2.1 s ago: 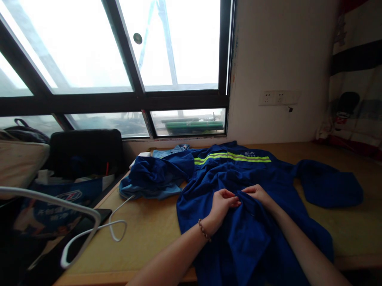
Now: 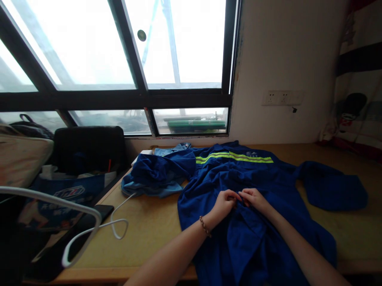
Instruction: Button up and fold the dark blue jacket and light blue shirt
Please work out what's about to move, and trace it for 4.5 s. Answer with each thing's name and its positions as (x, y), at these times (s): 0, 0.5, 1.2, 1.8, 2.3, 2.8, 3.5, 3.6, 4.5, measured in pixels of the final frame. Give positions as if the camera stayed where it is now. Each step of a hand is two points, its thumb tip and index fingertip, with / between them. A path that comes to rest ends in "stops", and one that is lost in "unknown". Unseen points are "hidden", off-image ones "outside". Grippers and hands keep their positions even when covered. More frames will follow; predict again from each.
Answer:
left hand: (236, 203)/(241, 201) (242, 198)/(241, 196) (243, 185)/(239, 187) (256, 223)/(254, 217) (250, 214)/(247, 215) (247, 207)/(241, 203) (246, 210)/(243, 208) (246, 208)/(243, 207) (246, 202)/(244, 207)
right hand: (239, 193)/(244, 203) (244, 201)/(245, 201) (255, 197)/(252, 194) (256, 193)/(254, 192) (255, 196)/(251, 195) (251, 199)/(245, 198) (248, 203)/(248, 210) (246, 203)/(249, 210) (244, 208)/(247, 210)

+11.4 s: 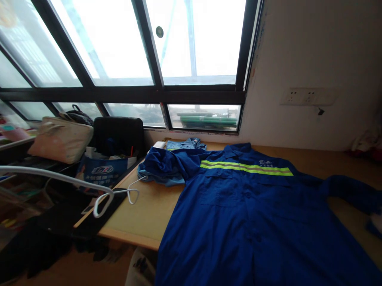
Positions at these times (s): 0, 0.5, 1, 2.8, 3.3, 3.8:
dark blue jacket with reflective stripes: hidden hidden (256, 219) (243, 209) (243, 211) (238, 212)

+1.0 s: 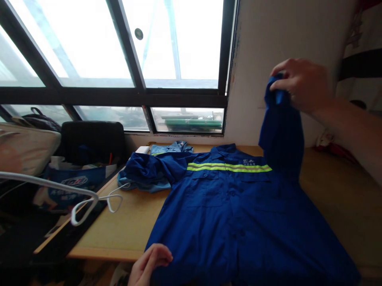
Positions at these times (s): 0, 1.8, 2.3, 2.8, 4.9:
dark blue jacket with reflective stripes: (235, 214) (229, 208) (229, 210) (224, 211) (233, 213)
left hand: (160, 250)/(167, 256) (196, 170)/(198, 167) (189, 167)/(186, 161) (172, 164)/(163, 161) (198, 163)/(198, 153)
right hand: (304, 83)/(303, 98) (261, 174)/(263, 171) (255, 177)/(258, 172) (224, 194)/(225, 193) (278, 178)/(277, 175)

